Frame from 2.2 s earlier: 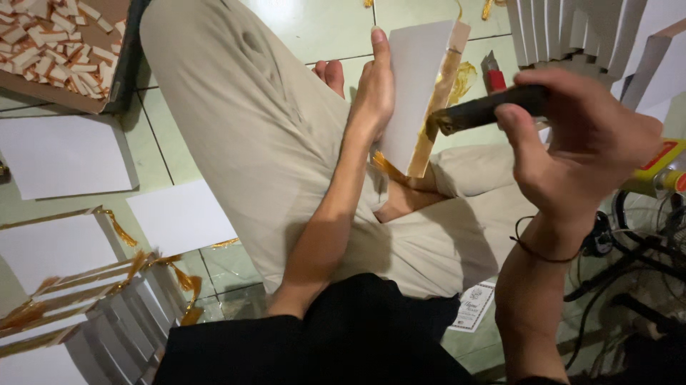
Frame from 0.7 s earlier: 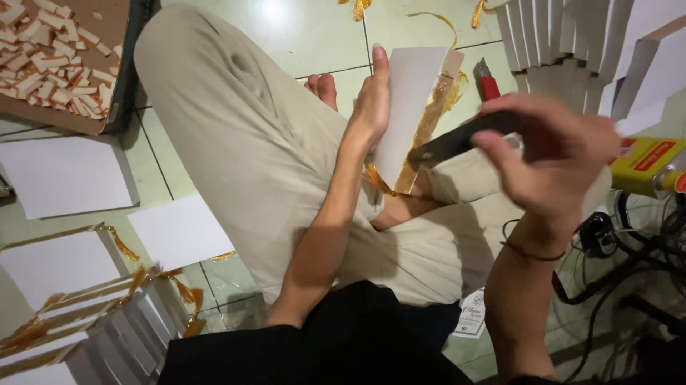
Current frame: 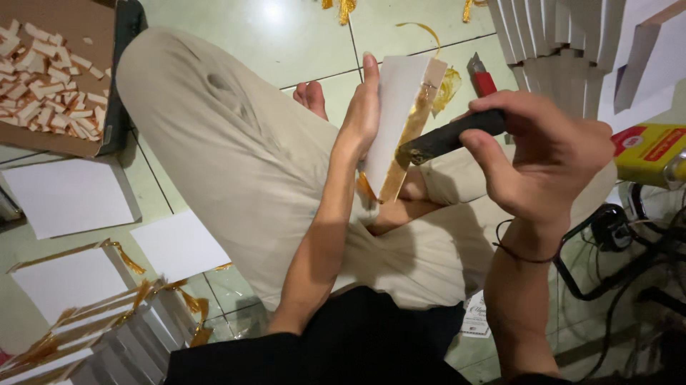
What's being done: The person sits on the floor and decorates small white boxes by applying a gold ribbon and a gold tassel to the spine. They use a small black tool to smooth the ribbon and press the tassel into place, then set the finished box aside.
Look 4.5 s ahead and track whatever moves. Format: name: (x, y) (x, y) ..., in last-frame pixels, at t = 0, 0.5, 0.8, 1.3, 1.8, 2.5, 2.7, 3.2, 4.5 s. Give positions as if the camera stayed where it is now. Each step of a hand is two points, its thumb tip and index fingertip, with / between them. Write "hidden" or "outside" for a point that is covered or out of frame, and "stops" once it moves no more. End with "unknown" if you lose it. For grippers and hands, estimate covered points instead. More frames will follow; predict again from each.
small flat black tool: (450, 137) (508, 80) (494, 70) (513, 47) (444, 114) (456, 95) (508, 58) (452, 111) (442, 111)
left hand: (372, 62)/(400, 84) (376, 62)/(400, 88) (381, 64)/(393, 79) (380, 64)/(412, 104) (376, 59)/(398, 87) (385, 66)/(397, 112) (396, 69)/(402, 117) (390, 67)/(395, 109) (384, 67)/(389, 103)
right hand: (461, 129)/(483, 108) (523, 71)/(538, 52) (499, 57)/(521, 42) (519, 45)/(546, 29) (439, 145)/(449, 141) (457, 106)/(454, 113) (514, 77)/(511, 80) (455, 134)/(451, 135) (444, 136)/(444, 139)

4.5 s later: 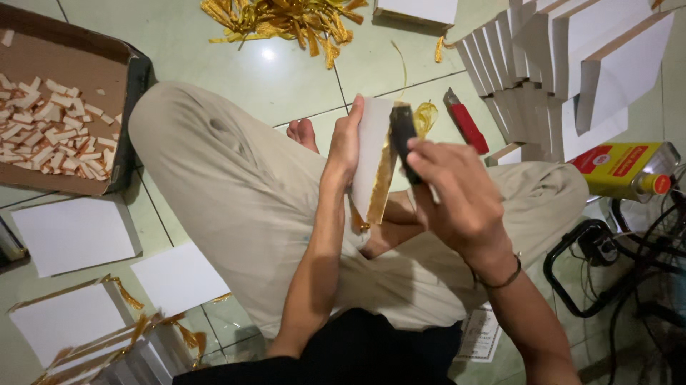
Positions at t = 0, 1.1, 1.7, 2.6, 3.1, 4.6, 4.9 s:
white book block with gold ribbon and tassel: (375, 158) (377, 166) (373, 160) (376, 152) (375, 149) (360, 147) (359, 145)
small flat black tool: (406, 142) (452, 112) (406, 141) (396, 195) (380, 208) (422, 124) (427, 114)
left hand: (363, 105)/(371, 136) (363, 105)/(380, 142) (355, 100)/(371, 122) (344, 106)/(363, 127) (337, 110)/(359, 132) (322, 99)/(295, 132) (333, 94)/(312, 123)
right hand: (410, 163)/(410, 165) (456, 123)/(461, 125) (407, 159)/(408, 160) (398, 214)/(397, 211) (392, 237)/(385, 227) (439, 127)/(445, 127) (446, 120)/(449, 121)

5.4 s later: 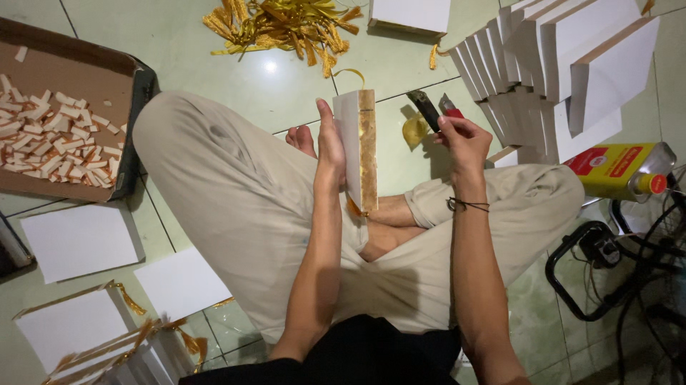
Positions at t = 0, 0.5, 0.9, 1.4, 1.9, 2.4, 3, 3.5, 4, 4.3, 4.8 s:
white book block with gold ribbon and tassel: (358, 150) (360, 154) (371, 170) (374, 174) (362, 174) (362, 171) (362, 169) (366, 163) stops
small flat black tool: (426, 110) (423, 113) (411, 120) (397, 127) stops
left hand: (319, 105)/(297, 135) (322, 107)/(307, 130) (367, 103)/(392, 144) (377, 108)/(394, 130) (351, 111)/(378, 125) (348, 114)/(375, 130) (340, 107)/(368, 118) (344, 101)/(326, 120) (342, 96)/(347, 107) (334, 97)/(339, 106) (340, 98)/(350, 110)
right hand: (440, 124)/(445, 125) (438, 125)/(445, 123) (456, 107)/(411, 112) (425, 132)/(435, 134) (401, 195)/(396, 202) (386, 201)/(384, 202) (389, 223)/(389, 206) (388, 186)/(396, 189) (383, 185)/(387, 194) (393, 178)/(399, 188) (375, 182)/(395, 186)

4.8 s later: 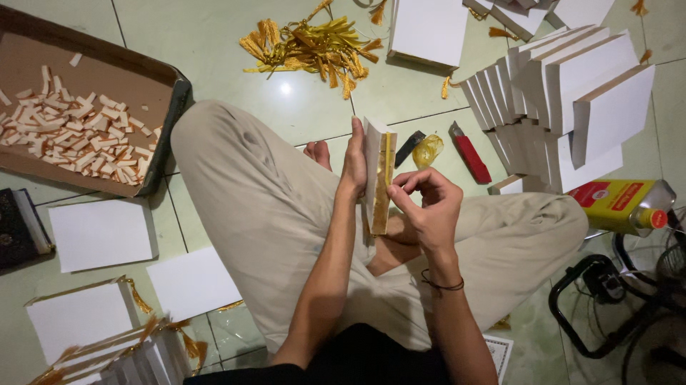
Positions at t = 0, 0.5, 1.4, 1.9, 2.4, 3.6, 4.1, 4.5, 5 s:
white book block with gold ribbon and tassel: (379, 176) (378, 175) (91, 228) (147, 234) (154, 224) (355, 175) (360, 174) (367, 174) (372, 183)
small cream strip with orange edge: hidden hidden hidden hidden (63, 146) (354, 140) (355, 141) (368, 151) (386, 164)
left hand: (361, 115)/(367, 128) (349, 117)/(358, 130) (108, 229)/(93, 195) (86, 249)/(119, 217) (94, 223)/(127, 202) (314, 101)/(341, 104) (312, 102)/(342, 109) (317, 103)/(350, 117) (321, 108)/(355, 125)
right hand: (387, 193)/(406, 199) (435, 171)/(419, 183) (69, 141)/(54, 150) (132, 166)/(130, 162) (78, 158)/(70, 153) (363, 148)/(367, 140) (362, 144)/(366, 135) (369, 156)/(370, 142) (390, 178)/(392, 157)

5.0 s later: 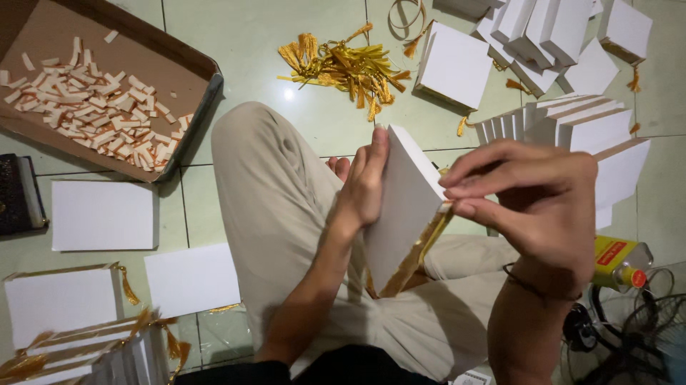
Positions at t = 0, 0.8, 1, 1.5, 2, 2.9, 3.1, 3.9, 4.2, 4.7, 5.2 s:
white book block with gold ribbon and tassel: (405, 210) (431, 217) (431, 191) (487, 206) (491, 209) (477, 214) (458, 200) (193, 162) (45, 277) (108, 206) (110, 198)
small cream strip with orange edge: (449, 201) (505, 219) (505, 186) (549, 176) (547, 186) (544, 205) (532, 187) (109, 97) outside (7, 194) (7, 181)
left hand: (377, 135)/(392, 152) (389, 154)/(393, 183) (380, 159)/(370, 178) (493, 237)/(457, 206) (499, 234)/(464, 209) (466, 223)/(426, 204) (438, 199)/(411, 176) (140, 156)/(188, 176) (52, 304)/(45, 235) (118, 243)/(107, 177) (84, 211)/(116, 182)
right hand: (450, 214)/(457, 196) (504, 238)/(508, 205) (498, 229)/(516, 175) (509, 217)/(552, 181) (544, 213)/(555, 202) (495, 239)/(533, 209) (469, 223)/(487, 220) unknown

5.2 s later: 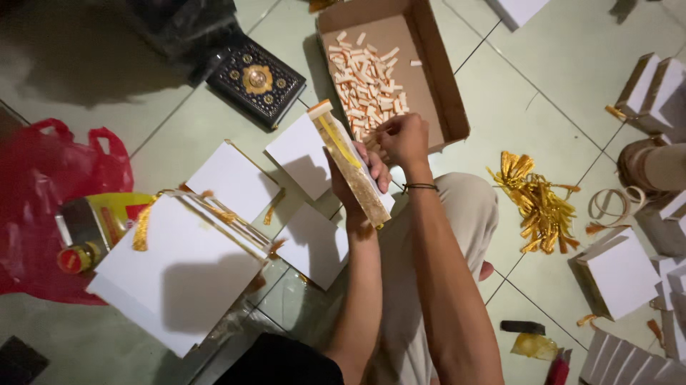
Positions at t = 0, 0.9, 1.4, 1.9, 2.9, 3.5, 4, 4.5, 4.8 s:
white book block with gold ribbon and tassel: (352, 164) (514, 278) (558, 315) (557, 304) (579, 312) outside outside outside outside
small cream strip with orange edge: (319, 108) (551, 234) (601, 278) (588, 244) (637, 265) hidden hidden hidden hidden
left hand: (330, 157)/(365, 158) (508, 251)/(518, 245) (562, 289)/(560, 279) (543, 275)/(532, 294) (586, 286)/(565, 297) (633, 383)/(639, 378) outside outside outside
right hand: (378, 137)/(374, 130) (563, 352)/(558, 342) outside outside outside outside outside outside outside

